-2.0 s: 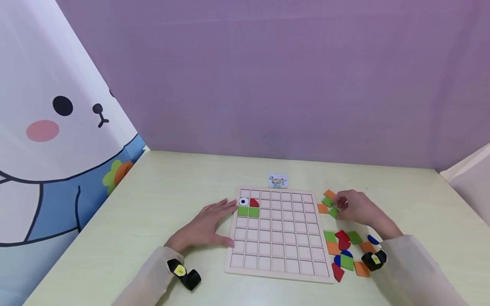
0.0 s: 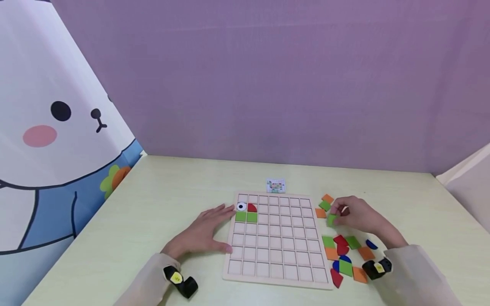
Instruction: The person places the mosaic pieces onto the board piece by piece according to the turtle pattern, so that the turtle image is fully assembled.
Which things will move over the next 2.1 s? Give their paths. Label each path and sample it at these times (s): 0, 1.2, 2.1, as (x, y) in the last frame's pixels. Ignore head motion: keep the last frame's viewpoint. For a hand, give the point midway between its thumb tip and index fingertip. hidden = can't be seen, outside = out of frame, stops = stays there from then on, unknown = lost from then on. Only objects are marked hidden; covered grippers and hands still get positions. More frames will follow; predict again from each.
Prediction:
green square tile: (332, 220) (303, 217) (269, 219)
right hand: (330, 220) (301, 214) (269, 216)

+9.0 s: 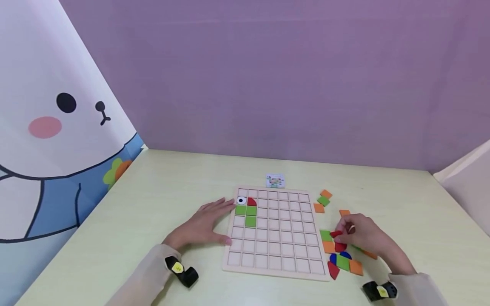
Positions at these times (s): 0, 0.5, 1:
red quarter-circle tile: (337, 235) (329, 227) (308, 222)
right hand: (335, 239) (328, 229) (306, 220)

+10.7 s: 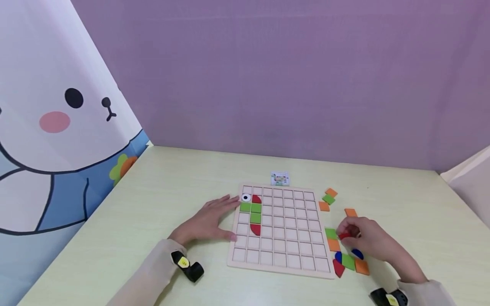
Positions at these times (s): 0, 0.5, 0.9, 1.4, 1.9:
red quarter-circle tile: (345, 235) (337, 224) (319, 216) (300, 220) (287, 217)
right hand: (339, 240) (329, 227) (314, 219) (297, 215) (284, 212)

